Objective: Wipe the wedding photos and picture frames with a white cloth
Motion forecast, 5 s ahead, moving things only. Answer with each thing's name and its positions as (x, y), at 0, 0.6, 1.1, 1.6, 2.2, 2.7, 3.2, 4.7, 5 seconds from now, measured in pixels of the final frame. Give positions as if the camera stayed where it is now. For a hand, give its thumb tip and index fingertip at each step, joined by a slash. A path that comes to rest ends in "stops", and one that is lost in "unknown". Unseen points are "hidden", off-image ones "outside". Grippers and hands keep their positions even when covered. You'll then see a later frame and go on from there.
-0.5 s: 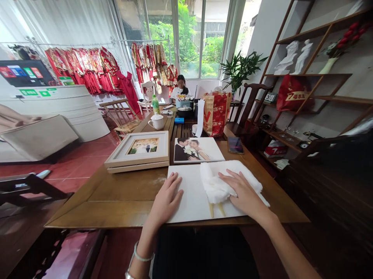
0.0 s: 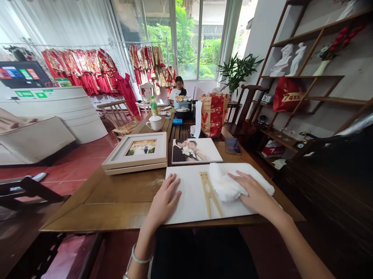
white cloth: (240, 181) (243, 202) (227, 173) (243, 208) (222, 184) (230, 186) (211, 201) (195, 179) (199, 218)
right hand: (246, 196)/(227, 177) (251, 220)/(222, 195) (230, 184)/(216, 170) (254, 227)/(225, 203) (222, 197)/(209, 179) (235, 198)/(219, 181) (222, 223)/(195, 200) (190, 193)/(180, 178) (202, 241)/(176, 213)

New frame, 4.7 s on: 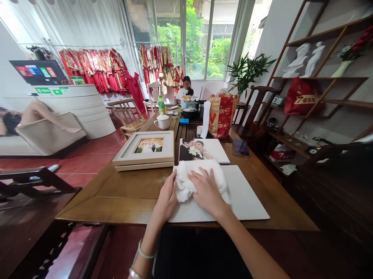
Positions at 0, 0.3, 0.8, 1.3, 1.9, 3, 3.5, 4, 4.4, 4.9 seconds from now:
white cloth: (201, 179) (205, 218) (233, 174) (248, 204) (235, 172) (227, 190) (232, 192) (225, 197) (227, 202) (212, 185)
left hand: (176, 181)/(178, 170) (175, 181)/(179, 171) (184, 190)/(187, 179) stops
right hand: (196, 192)/(186, 176) (208, 242)/(183, 211) (237, 187)/(222, 171) (255, 225)/(229, 197) (238, 183)/(224, 169) (230, 204)/(212, 182) (235, 206)/(217, 184) (231, 215)/(206, 191) (237, 216)/(215, 194) (212, 202)/(197, 185)

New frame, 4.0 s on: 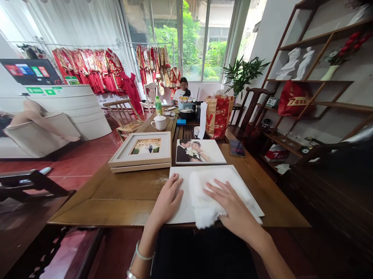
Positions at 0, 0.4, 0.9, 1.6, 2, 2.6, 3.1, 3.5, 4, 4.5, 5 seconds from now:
white cloth: (221, 197) (224, 202) (210, 185) (205, 175) (212, 204) (197, 178) (232, 207) (232, 171) (258, 217) (235, 174) (251, 213)
left hand: (181, 190)/(185, 180) (181, 190)/(185, 180) (180, 190)/(184, 180) (180, 191)/(184, 181) (179, 191)/(184, 180) (177, 184)/(175, 171) (185, 192)/(184, 179) stops
right hand: (228, 215)/(203, 192) (233, 215)/(212, 195) (210, 202)/(195, 185) (204, 187)/(193, 173) (215, 225)/(192, 202) (190, 192)/(181, 179) (248, 231)/(216, 202) (234, 181)/(221, 167) (267, 239)/(237, 210) (234, 185)/(223, 170) (261, 234)/(232, 205)

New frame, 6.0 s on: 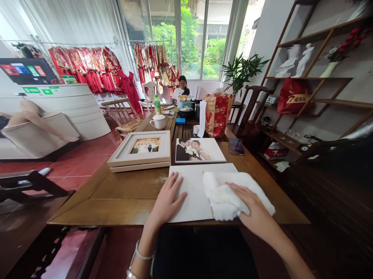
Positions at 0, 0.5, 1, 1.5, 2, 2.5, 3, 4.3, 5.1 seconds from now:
white cloth: (237, 195) (219, 181) (228, 194) (210, 180) (213, 189) (210, 198) (209, 176) (205, 210) (228, 173)
right hand: (240, 210)/(223, 188) (216, 195)/(204, 176) (229, 210)/(212, 185) (210, 199)/(193, 179) (215, 207)/(196, 185) (211, 218)/(190, 192) (210, 192)/(194, 174) (206, 236)/(181, 206) (230, 187)/(214, 169)

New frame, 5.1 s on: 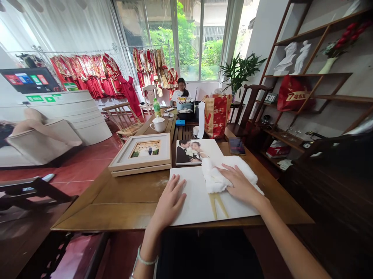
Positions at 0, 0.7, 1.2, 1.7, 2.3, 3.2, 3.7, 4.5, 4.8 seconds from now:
white cloth: (229, 174) (232, 180) (243, 197) (232, 178) (245, 204) (227, 209) (210, 169) (209, 171) (213, 194)
right hand: (231, 188)/(215, 170) (237, 193)/(217, 177) (248, 215)/(223, 193) (234, 192)/(217, 174) (250, 228)/(222, 199) (234, 232)/(206, 203) (213, 177)/(210, 167) (212, 179)/(208, 169) (217, 215)/(193, 194)

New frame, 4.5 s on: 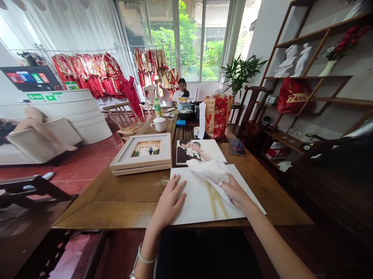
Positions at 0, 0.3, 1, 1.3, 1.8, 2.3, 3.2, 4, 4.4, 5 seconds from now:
white cloth: (210, 171) (213, 194) (206, 175) (212, 193) (209, 186) (208, 215) (234, 199) (240, 183) (250, 196) (253, 199)
left hand: (184, 194)/(187, 182) (182, 194)/(187, 184) (183, 194)/(187, 183) (180, 195)/(184, 178) (181, 193)/(184, 178) (178, 185)/(178, 174) (183, 193)/(186, 180) (183, 193)/(186, 180) unknown
right hand: (212, 179)/(209, 169) (217, 215)/(194, 194) (204, 193)/(191, 174) (215, 216)/(192, 192) (208, 205)/(191, 183) (218, 248)/(182, 215) (239, 224)/(211, 193) (239, 201)/(221, 181) (255, 216)/(229, 190) (257, 217)/(229, 192)

